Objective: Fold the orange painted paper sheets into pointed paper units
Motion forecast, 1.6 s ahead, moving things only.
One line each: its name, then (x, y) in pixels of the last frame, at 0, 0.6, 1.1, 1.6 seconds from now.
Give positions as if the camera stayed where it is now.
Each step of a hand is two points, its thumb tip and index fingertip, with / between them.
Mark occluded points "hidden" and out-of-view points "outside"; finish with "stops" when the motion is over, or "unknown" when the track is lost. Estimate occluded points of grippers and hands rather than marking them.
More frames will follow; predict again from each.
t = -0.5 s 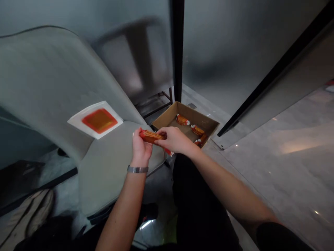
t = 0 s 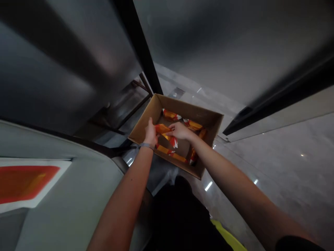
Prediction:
orange and red folded paper bundle: (164, 131) (168, 124) (171, 148) (177, 146)
right hand: (165, 135)/(167, 134) (165, 129)/(165, 129) (170, 150)/(166, 143) (177, 144)/(174, 142)

